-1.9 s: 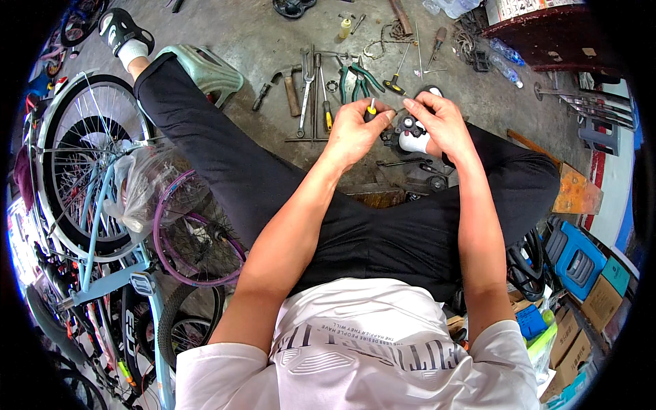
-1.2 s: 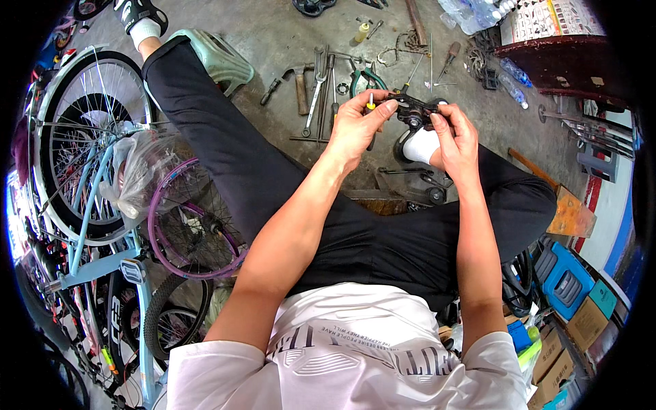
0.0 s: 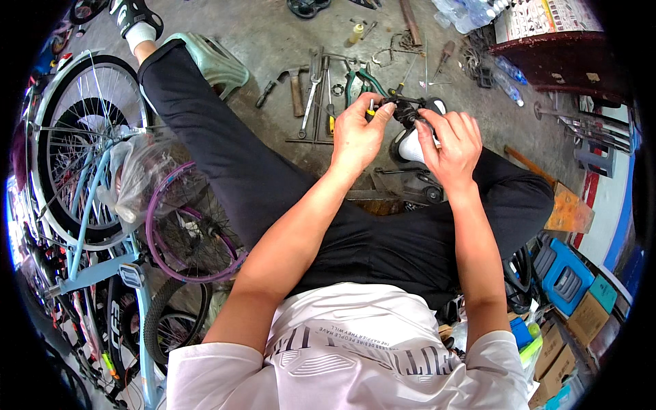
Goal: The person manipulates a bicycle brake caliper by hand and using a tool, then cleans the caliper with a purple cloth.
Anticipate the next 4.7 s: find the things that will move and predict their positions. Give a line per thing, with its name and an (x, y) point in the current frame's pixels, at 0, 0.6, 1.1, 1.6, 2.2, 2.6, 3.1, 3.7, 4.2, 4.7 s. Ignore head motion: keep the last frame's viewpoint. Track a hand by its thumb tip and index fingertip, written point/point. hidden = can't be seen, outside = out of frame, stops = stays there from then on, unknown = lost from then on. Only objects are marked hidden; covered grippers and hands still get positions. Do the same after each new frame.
black bicycle brake caliper: (405, 110) (406, 111) (405, 113) (397, 98) (398, 92) (410, 98) (417, 99) (411, 110) (404, 124) (391, 131)
left hand: (389, 107)/(382, 105) (391, 108)/(382, 103) (391, 110)/(382, 106) (381, 100)/(377, 98) (382, 100)/(374, 95) (396, 112)/(388, 104) (399, 113)/(393, 92) (403, 115)/(404, 94) (400, 125)/(393, 117) (383, 113)/(380, 117)
right hand: (415, 126)/(424, 113) (390, 158)/(416, 158) (398, 161)/(423, 159) (409, 133)/(412, 102) (406, 116)/(426, 107) (408, 101)/(409, 99) (425, 104)/(418, 97) (417, 115)/(408, 99) (411, 125)/(405, 106) (398, 125)/(392, 110)

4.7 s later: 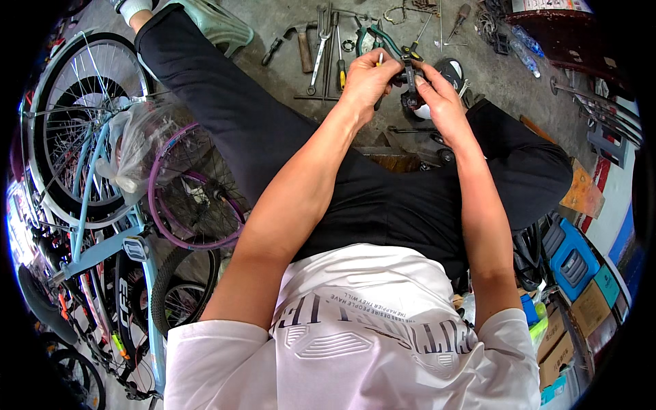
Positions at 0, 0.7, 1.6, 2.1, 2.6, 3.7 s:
black bicycle brake caliper: (408, 84) (430, 68) (504, 38) (586, 59) (481, 57) (476, 55)
small yellow and black T-handle hex key: (379, 64) (390, 68) (362, 123) stops
left hand: (399, 65)/(397, 69) (411, 78)/(405, 55) (381, 102)/(376, 95) (372, 84)/(369, 81) (420, 29)/(418, 26) (432, 23)/(431, 23)
right hand: (416, 78)/(409, 64) (444, 68)/(431, 57) (524, 47)/(507, 31) (589, 66)/(581, 53) (486, 64)/(479, 60) (472, 59)/(477, 62)

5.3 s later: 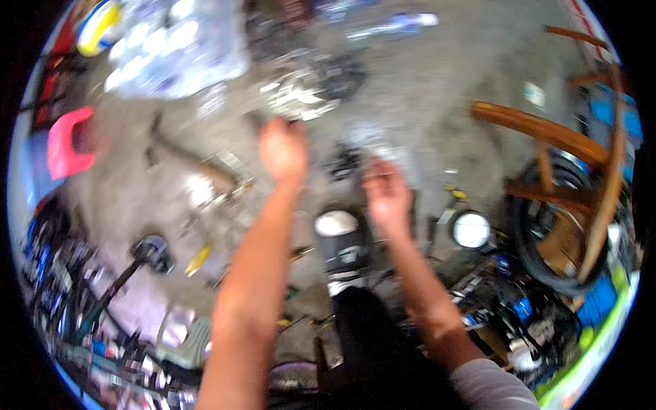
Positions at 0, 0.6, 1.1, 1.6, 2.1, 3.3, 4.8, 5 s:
black bicycle brake caliper: (343, 161) (343, 161) (343, 161) (342, 161) (303, 203) (252, 243) (272, 232) (266, 233)
left hand: (295, 126)/(285, 125) (292, 126)/(277, 122) (285, 176)/(280, 169) (279, 230)/(278, 224) (285, 230)/(281, 217) (259, 246)/(268, 244) (260, 312)/(267, 306) (300, 322)/(303, 320)
right hand: (381, 172)/(381, 160) (363, 165)/(366, 150) (368, 175)/(373, 159) (351, 167)/(360, 151) (324, 202)/(321, 182) (269, 243)/(260, 227) (288, 229)/(278, 205) (283, 229)/(273, 208)

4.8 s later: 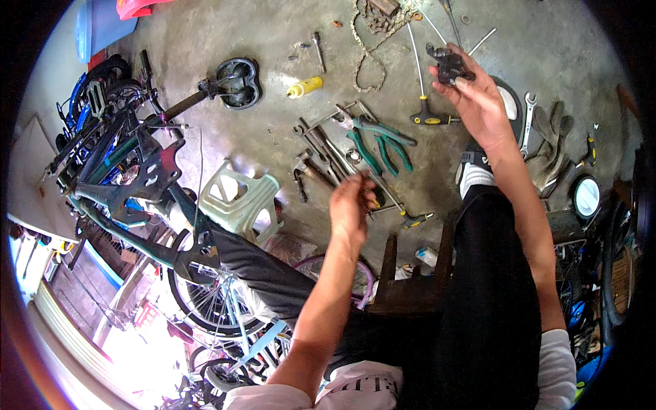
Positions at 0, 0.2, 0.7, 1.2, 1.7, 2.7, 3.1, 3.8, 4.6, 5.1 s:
black bicycle brake caliper: (450, 65) (438, 64) (437, 65) (440, 67) (435, 68) (435, 69) (430, 68) (422, 76) (431, 78) (439, 83)
thin metal file: hidden hidden hidden hidden (319, 157) (309, 161) (388, 87) (394, 79) (365, 99) (406, 113)
left hand: (356, 176)/(366, 173) (389, 209)/(392, 208) (387, 186)/(392, 200) (348, 166)/(348, 177) (324, 129)/(315, 123) (311, 155)/(307, 161) (403, 80)/(401, 79) (408, 74)/(406, 77) (374, 94)/(379, 100) (408, 102)/(391, 79)
right hand: (460, 76)/(446, 50) (451, 75)/(438, 52) (452, 75)/(440, 58) (452, 75)/(443, 58) (443, 78)/(437, 59) (438, 82)/(436, 57) (434, 87)/(430, 61) (433, 92)/(420, 71) (446, 83)/(430, 64) (452, 84)/(434, 65)

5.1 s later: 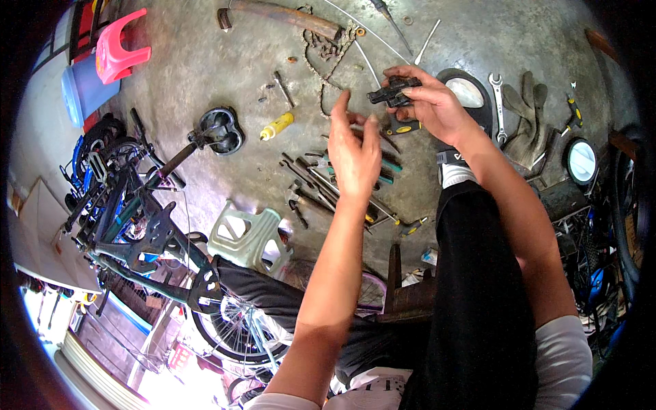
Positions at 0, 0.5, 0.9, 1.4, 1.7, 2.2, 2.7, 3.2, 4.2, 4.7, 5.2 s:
black bicycle brake caliper: (395, 92) (400, 97) (406, 99) (398, 105) (395, 103) (391, 104) (390, 106) (388, 112) (386, 114) (382, 113) (384, 120)
thin metal file: (369, 131) (397, 142) (397, 142) (397, 142) (397, 142) (397, 142) (397, 142) (397, 142) (397, 142) (397, 142) hidden
left hand: (370, 119)/(349, 101) (401, 113)/(392, 116) (400, 97)/(387, 95) (391, 106)/(387, 99) (390, 104)/(386, 96) (374, 92)/(382, 91) (388, 110)/(383, 94) (375, 110)/(379, 101) (376, 108)/(379, 103) (368, 106)/(376, 101) (373, 118)/(372, 111)
right hand: (406, 91)/(387, 76) (409, 79)/(390, 69) (412, 76)/(387, 71) (400, 88)/(377, 81) (402, 86)/(377, 79) (399, 99)/(381, 77) (394, 102)/(383, 78) (389, 118)/(381, 90) (393, 113)/(376, 88) (390, 123)/(374, 86) (389, 124)/(372, 93)

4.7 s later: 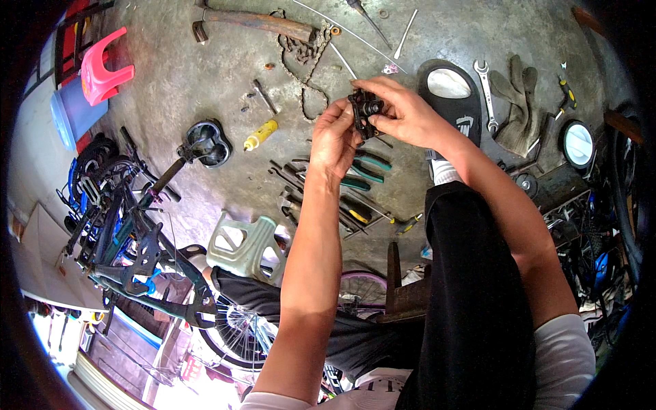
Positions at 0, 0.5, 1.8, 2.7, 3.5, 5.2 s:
black bicycle brake caliper: (366, 112) (368, 119) (370, 114) (372, 117) (373, 98) (311, 186)
left hand: (351, 106)/(359, 100) (357, 117)/(356, 110) (365, 123)/(361, 107) (362, 119)/(364, 111) (369, 115)/(358, 109) (307, 194)/(317, 189)
right hand: (375, 121)/(355, 85) (374, 122)/(354, 93) (379, 121)/(354, 92) (377, 117)/(359, 97) (392, 91)/(373, 70) (299, 245)/(278, 232)

